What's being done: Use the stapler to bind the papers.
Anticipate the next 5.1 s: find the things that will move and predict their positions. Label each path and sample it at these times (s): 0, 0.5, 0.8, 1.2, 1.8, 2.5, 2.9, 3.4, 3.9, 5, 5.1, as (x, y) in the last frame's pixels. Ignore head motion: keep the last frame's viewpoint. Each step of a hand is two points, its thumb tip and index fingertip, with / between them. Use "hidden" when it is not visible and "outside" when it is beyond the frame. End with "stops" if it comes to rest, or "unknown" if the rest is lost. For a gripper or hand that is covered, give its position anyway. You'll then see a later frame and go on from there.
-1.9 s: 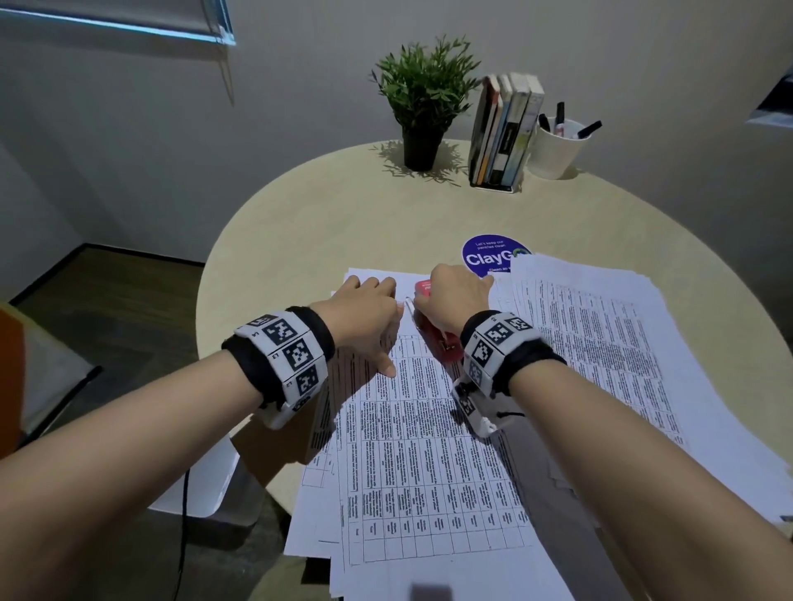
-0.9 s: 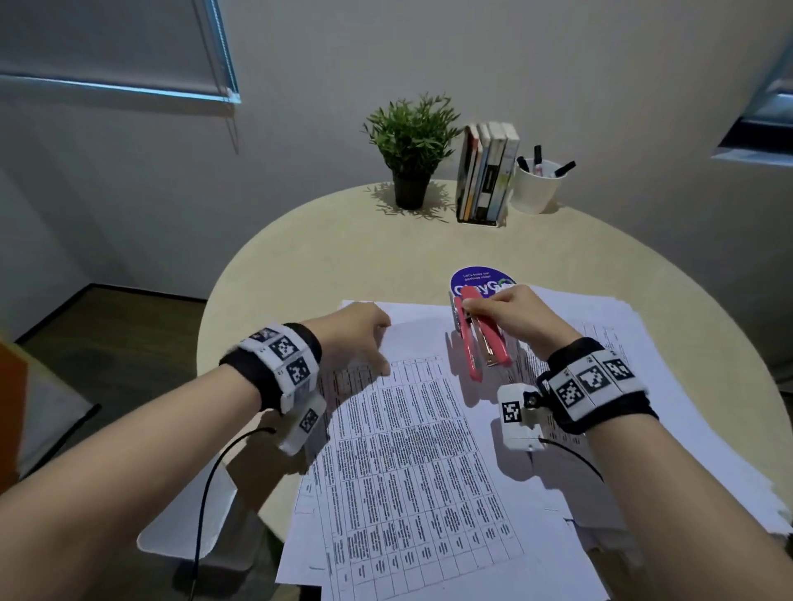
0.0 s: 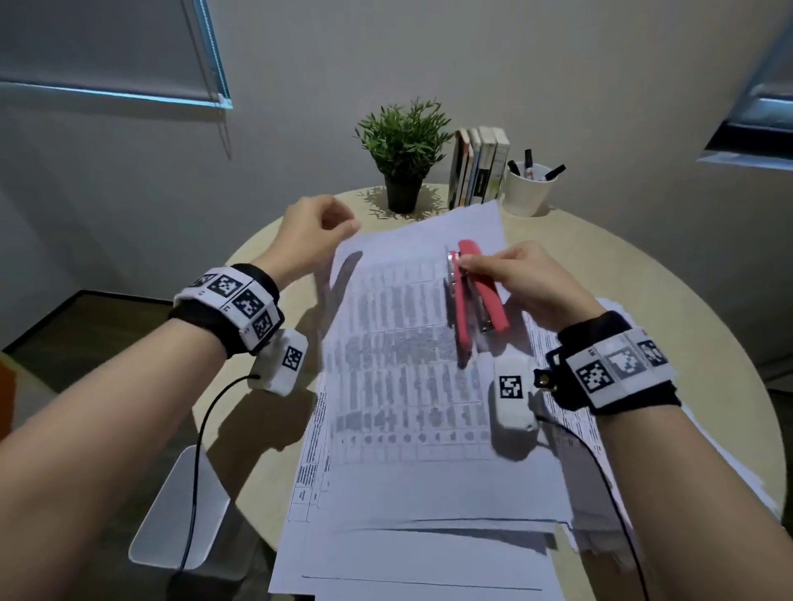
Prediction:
red stapler: (475, 297) (613, 345) (604, 330) (514, 320) (395, 374) (381, 373) (378, 372) (379, 369) (368, 355) (448, 323) (449, 325)
set of printed sheets: (428, 372) (567, 392) stops
set of printed sheets: (428, 560) (428, 560) (428, 560) (414, 440) (411, 469) (408, 466) (408, 463) (402, 462) (404, 463) (395, 426) (392, 426)
left hand: (358, 220)/(353, 223) (376, 343)/(378, 308) (344, 312)/(356, 308) (359, 313)/(357, 305) (347, 362)/(346, 346) (348, 358)/(336, 359) (351, 360)/(335, 357) (352, 368)/(339, 343) (357, 394)/(329, 370) (344, 329)/(337, 308) (347, 339)/(344, 286)
right hand: (461, 259)/(467, 288) (599, 320)/(623, 333) (591, 296)/(618, 318) (498, 289)/(510, 305) (371, 340)/(391, 339) (358, 332)/(371, 342) (355, 331)/(366, 340) (362, 329)/(376, 334) (361, 319)/(369, 324) (440, 286)/(456, 312) (440, 291)/(455, 316)

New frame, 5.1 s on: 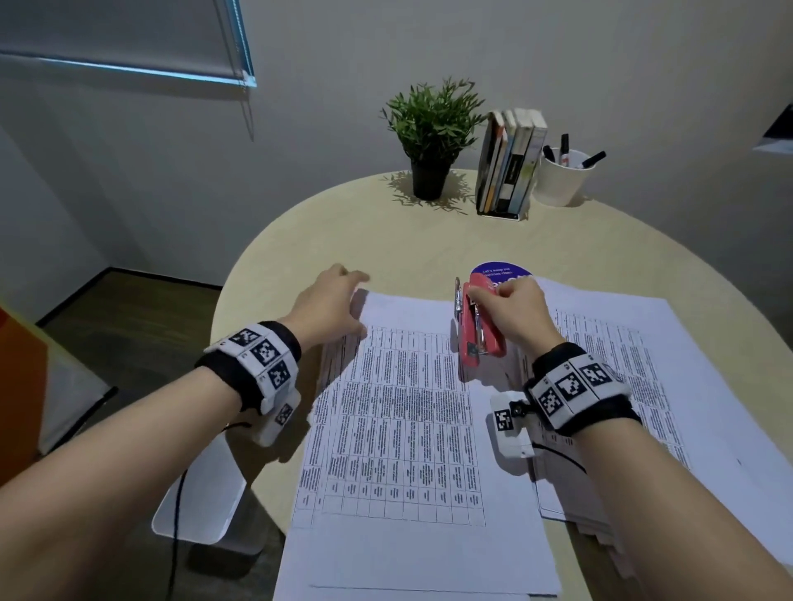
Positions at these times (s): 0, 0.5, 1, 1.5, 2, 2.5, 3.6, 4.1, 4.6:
red stapler: (477, 321) (480, 326) (475, 331) (498, 312) (557, 297) (544, 324) (636, 320) (565, 319) (445, 324)
set of printed sheets: (415, 424) (422, 432) (424, 395) (437, 376) (484, 357) (467, 376) (604, 402) (614, 387) (614, 387)
set of printed sheets: hidden hidden hidden hidden hidden (428, 564) (420, 440) (440, 433) (426, 419)
left hand: (369, 331)/(367, 276) (384, 354)/(384, 301) (364, 281)/(354, 288) (383, 262)/(386, 273) (395, 308)/(396, 282) (392, 260)/(410, 264) (378, 331)/(374, 320) (384, 319)/(397, 315) (376, 359)/(352, 322)
right hand: (468, 284)/(484, 311) (470, 290)/(483, 316) (458, 296)/(466, 325) (489, 280)/(486, 295) (559, 258)/(545, 279) (538, 290)/(530, 305) (628, 282)/(648, 308) (554, 284)/(563, 310) (423, 287)/(448, 306)

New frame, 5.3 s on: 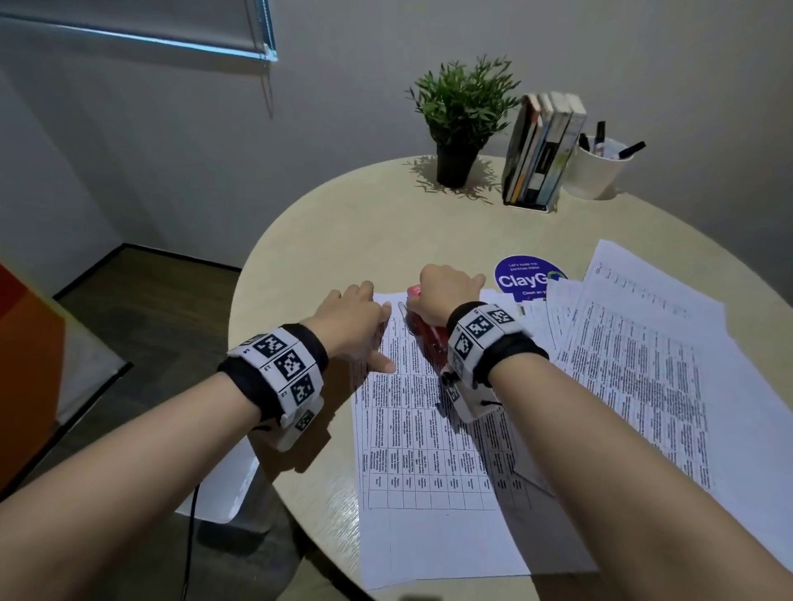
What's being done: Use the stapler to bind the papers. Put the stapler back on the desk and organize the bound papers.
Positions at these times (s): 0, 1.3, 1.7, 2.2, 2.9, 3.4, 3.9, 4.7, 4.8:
red stapler: (428, 332) (422, 315) (466, 293) (488, 308) (638, 255) (588, 307) (375, 315) (160, 367) (160, 378)
set of printed sheets: (440, 424) (440, 427) (456, 441) (408, 376) (517, 311) (576, 369) (592, 352) stops
left hand: (400, 371)/(383, 313) (397, 374)/(377, 325) (393, 317)/(393, 308) (386, 239)/(386, 220) (470, 288)/(478, 282) (529, 285)/(514, 268) (348, 313)/(359, 286) (135, 360)/(151, 340) (137, 370)/(155, 347)
right hand: (414, 290)/(425, 292) (422, 275)/(432, 282) (462, 259)/(466, 284) (472, 272)/(469, 294) (650, 210)/(635, 239) (582, 270)/(580, 297) (351, 272)/(376, 288) (138, 326)/(159, 342) (136, 341)/(157, 352)

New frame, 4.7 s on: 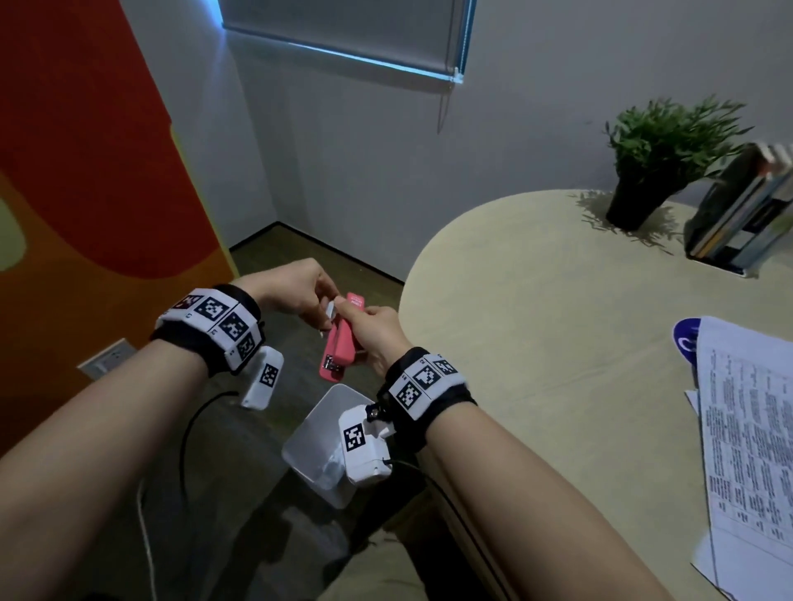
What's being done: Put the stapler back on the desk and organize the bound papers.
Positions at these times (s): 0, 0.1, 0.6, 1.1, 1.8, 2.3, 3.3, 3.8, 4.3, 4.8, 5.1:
red stapler: (342, 340) (337, 348) (344, 377) (342, 384) (351, 383) (348, 384) (410, 281) (529, 262) (554, 262) (544, 267) (544, 267)
set of printed sheets: (752, 446) (752, 446) (752, 446) (752, 446) (752, 446) (752, 446) (752, 446) (752, 446) (752, 446) (752, 446) (737, 469)
left hand: (328, 328)/(343, 314) (324, 337)/(340, 321) (321, 357)/(331, 351) (312, 351)/(317, 350) (330, 361)/(331, 365) (327, 355)/(326, 356) (400, 299)/(400, 270) (507, 255)/(495, 253) (526, 269)/(520, 261) (712, 346)/(659, 315) (771, 384)/(775, 377)
right hand: (336, 300)/(341, 317) (329, 312)/(337, 326) (319, 349)/(328, 362) (328, 362)/(333, 374) (334, 363)/(346, 372) (324, 366)/(344, 372) (403, 252)/(409, 276) (663, 280)/(678, 292) (775, 444)/outside (773, 447)/outside outside

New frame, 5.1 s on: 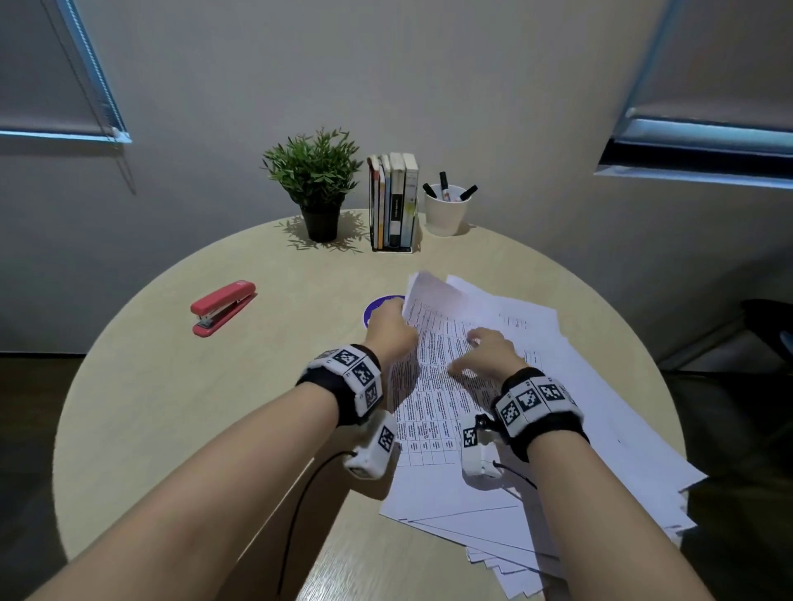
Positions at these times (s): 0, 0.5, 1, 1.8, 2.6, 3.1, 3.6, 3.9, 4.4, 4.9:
set of printed sheets: (449, 397) (470, 412) (460, 425) (457, 343) (409, 219) (371, 284) (380, 362) (372, 319) (427, 296) (431, 316)
left hand: (411, 332)/(414, 325) (450, 354)/(430, 328) (429, 360)/(420, 347) (419, 244)/(421, 221) (366, 191)/(353, 182) (336, 264)/(348, 265) (304, 354)/(316, 338) (313, 319)/(311, 300) (284, 278)/(298, 266) (316, 314)/(312, 278)
right hand: (449, 368)/(471, 339) (511, 358)/(542, 353) (492, 366)/(516, 353) (531, 269)/(524, 241) (494, 284)/(556, 290) (457, 334)/(454, 329) (460, 354)/(469, 351) (445, 342)/(450, 344) (516, 317)/(527, 299) (519, 333)/(527, 309)

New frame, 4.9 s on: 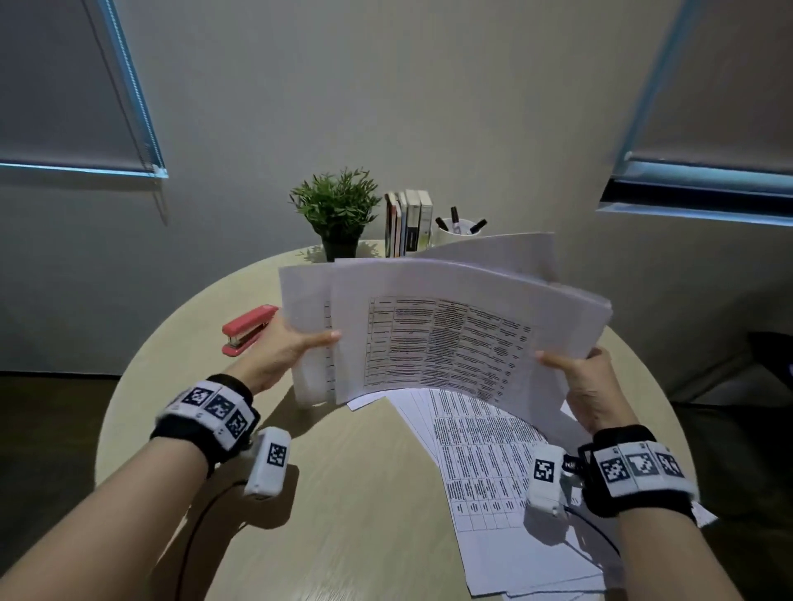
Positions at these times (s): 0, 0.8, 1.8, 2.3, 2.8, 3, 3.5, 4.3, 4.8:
set of printed sheets: (446, 341) (437, 343) (440, 342) (435, 316) (400, 290) (384, 315) (320, 444) stops
loose pile of printed papers: (520, 489) (520, 489) (520, 489) (520, 489) (520, 489) (520, 489) (520, 489) (520, 489) (545, 451)
left hand: (345, 336)/(340, 302) (348, 303)/(343, 282) (367, 314)/(361, 296) (369, 289)/(382, 281) (338, 286)/(302, 246) (311, 288)/(326, 279) (261, 405)/(258, 397) (410, 374)/(383, 338) (449, 365)/(450, 350)
right hand: (532, 357)/(539, 335) (550, 344)/(555, 313) (536, 338)/(543, 317) (509, 300)/(528, 238) (483, 292)/(472, 293) (462, 330)/(462, 334) (503, 408)/(511, 397) (498, 415)/(511, 405) (496, 414)/(512, 403)

